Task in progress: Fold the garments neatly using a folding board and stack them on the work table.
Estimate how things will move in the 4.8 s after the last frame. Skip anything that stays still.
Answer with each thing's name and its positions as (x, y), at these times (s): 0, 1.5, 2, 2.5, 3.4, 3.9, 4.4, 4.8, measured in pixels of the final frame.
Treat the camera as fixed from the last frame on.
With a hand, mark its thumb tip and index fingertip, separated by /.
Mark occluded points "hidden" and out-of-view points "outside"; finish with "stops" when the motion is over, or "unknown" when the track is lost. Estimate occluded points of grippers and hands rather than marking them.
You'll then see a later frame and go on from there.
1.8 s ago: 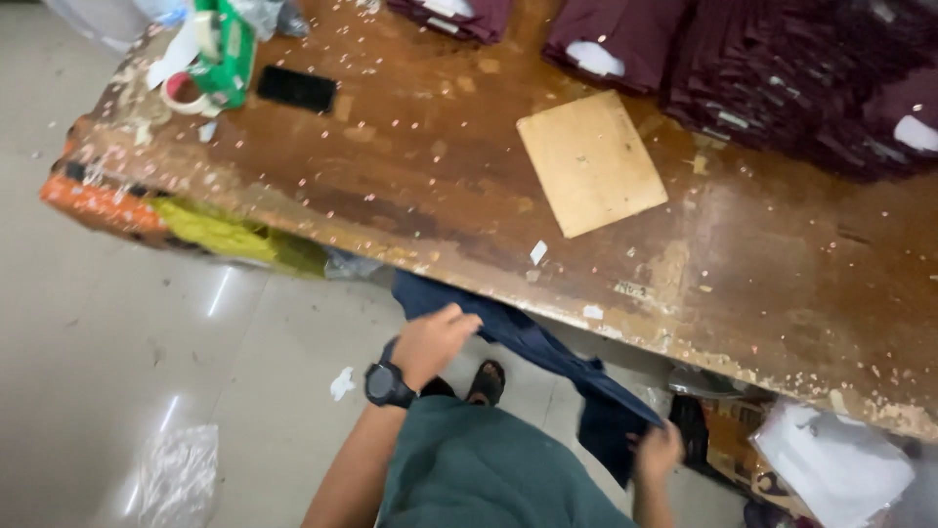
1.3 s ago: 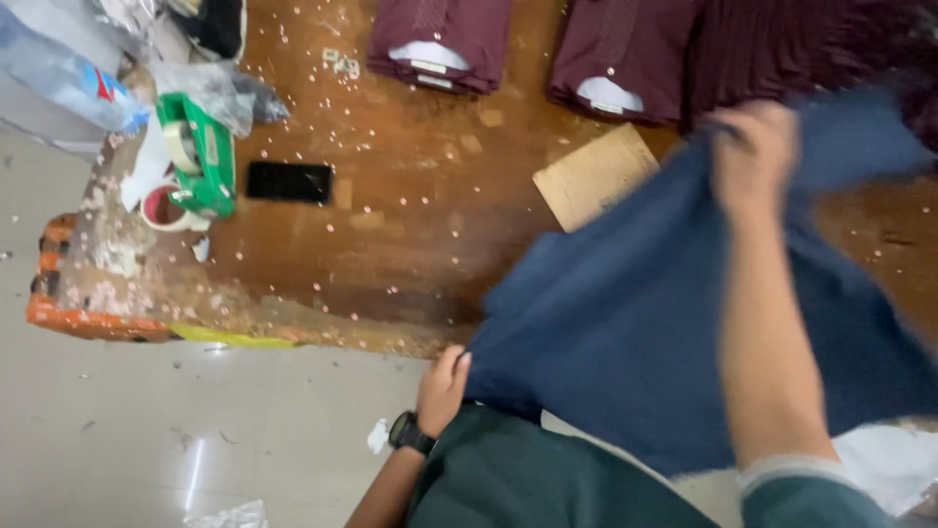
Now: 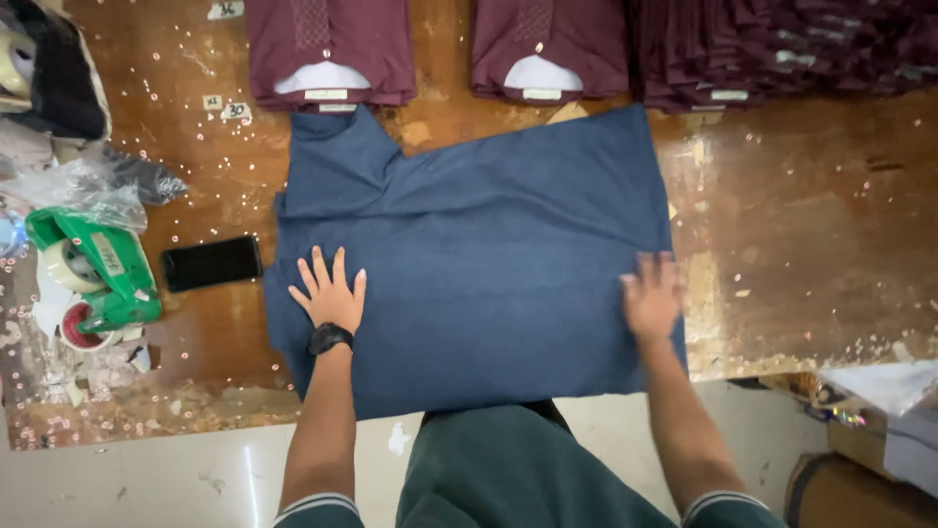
navy blue shirt: (476, 271) (440, 315) (457, 303) (457, 303) (496, 317) (488, 276) (477, 248) (482, 235)
wooden folding board: (567, 113) (699, 243) (350, 298) (278, 306) stops
left hand: (361, 276)/(340, 252) (330, 383)/(310, 368) (263, 368)/(251, 354) (251, 391)/(242, 384) (312, 421)/(293, 400) (355, 329)/(347, 311) (310, 230)/(298, 221) (316, 169)/(297, 177)
right hand: (626, 278)/(643, 257) (746, 209)/(762, 210) (400, 260)/(411, 241) (591, 379)/(608, 372) (700, 378)/(699, 379) (550, 337)/(566, 314) (619, 254)/(640, 241) (591, 147)/(585, 124)

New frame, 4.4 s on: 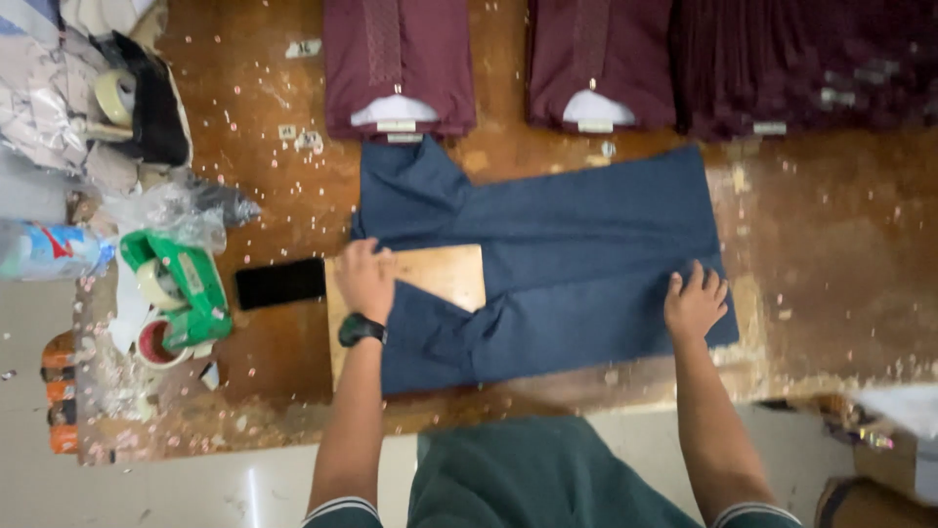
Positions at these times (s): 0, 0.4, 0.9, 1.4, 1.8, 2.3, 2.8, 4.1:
navy blue shirt: (542, 271) (541, 259) (541, 302) (544, 318) (550, 301) (539, 312) (509, 315) (413, 355)
left hand: (387, 255)/(376, 246) (387, 197)/(368, 205) (392, 350)/(378, 333) (495, 344)/(493, 315) (569, 355)/(573, 332) (679, 368)/(676, 348) (661, 358)/(651, 356) (369, 401)/(382, 405)
right hand: (674, 277)/(693, 265) (641, 177)/(635, 156) (697, 317)/(705, 303) (634, 393)/(648, 369) (628, 335)/(635, 311) (719, 264)/(724, 239) (650, 246)/(646, 231) (338, 330)/(328, 315)

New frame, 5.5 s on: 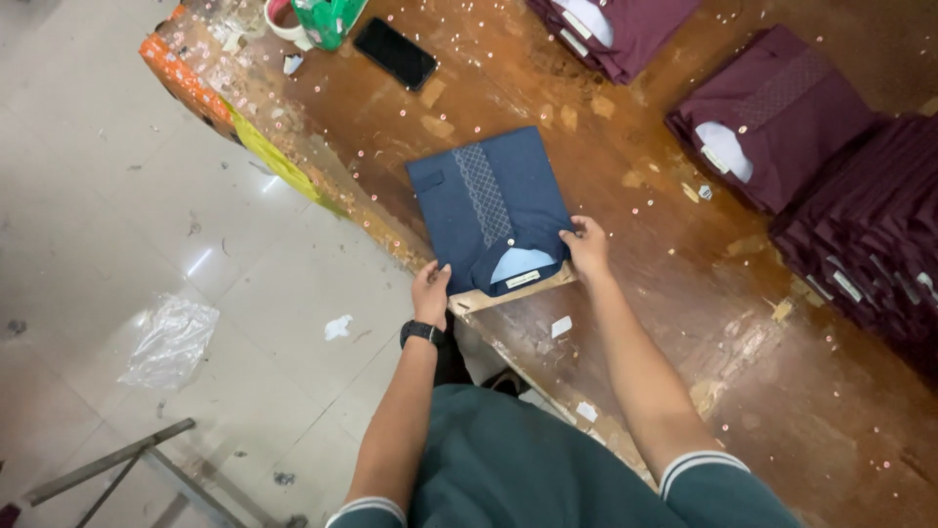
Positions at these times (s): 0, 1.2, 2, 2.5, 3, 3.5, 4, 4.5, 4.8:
navy blue shirt: (488, 208) (530, 211) (533, 220) (639, 202) (871, 39) (887, 14) (912, 51) stops
wooden folding board: (506, 295) (656, 401) (717, 323) stops
left hand: (446, 265)/(436, 262) (485, 128)/(474, 111) (502, 224)/(500, 193) (636, 200)/(634, 196) (717, 124)/(721, 119) (584, 171)/(591, 162) (553, 237)/(562, 229) (424, 319)/(424, 303) (266, 442)/(255, 427)
right hand: (560, 232)/(570, 218) (641, 472)/(642, 469) (551, 232)/(550, 224) (630, 202)/(635, 209) (873, 23)/(878, 30) outside (533, 295)/(559, 272) (478, 304)/(508, 277) (398, 344)/(398, 313)

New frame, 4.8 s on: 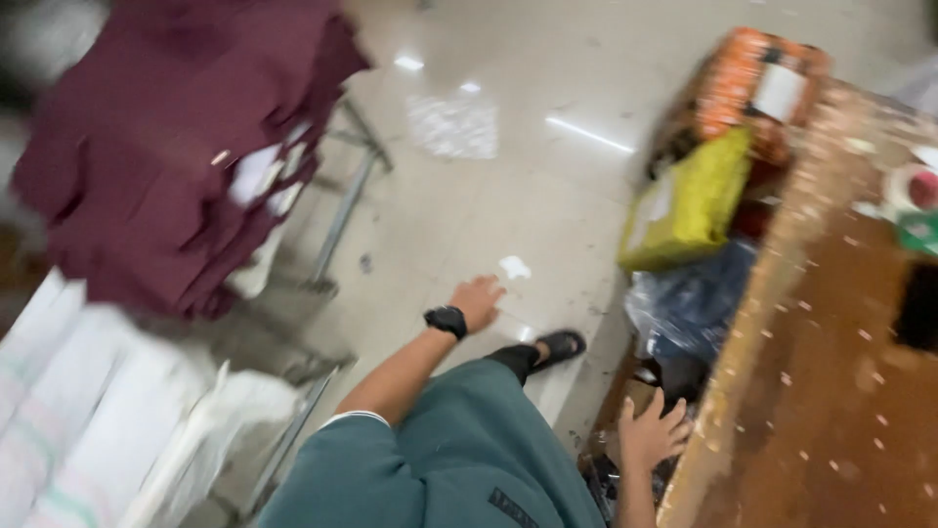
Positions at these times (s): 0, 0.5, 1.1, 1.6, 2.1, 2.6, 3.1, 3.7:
maroon shirt: (183, 132) (183, 132) (161, 113) (140, 91) (546, 302) (570, 486) outside outside
left hand: (495, 308)/(503, 292) (235, 235)/(212, 214) (167, 227)/(162, 211) outside (468, 154)/(472, 160) (716, 457)/(706, 456) (715, 437)/(705, 434) (875, 438)/(890, 437)
right hand: (628, 402)/(659, 392) (478, 311)/(488, 297) (290, 109)/(258, 75) (350, 104)/(345, 99) (565, 425)/(587, 421) outside outside outside

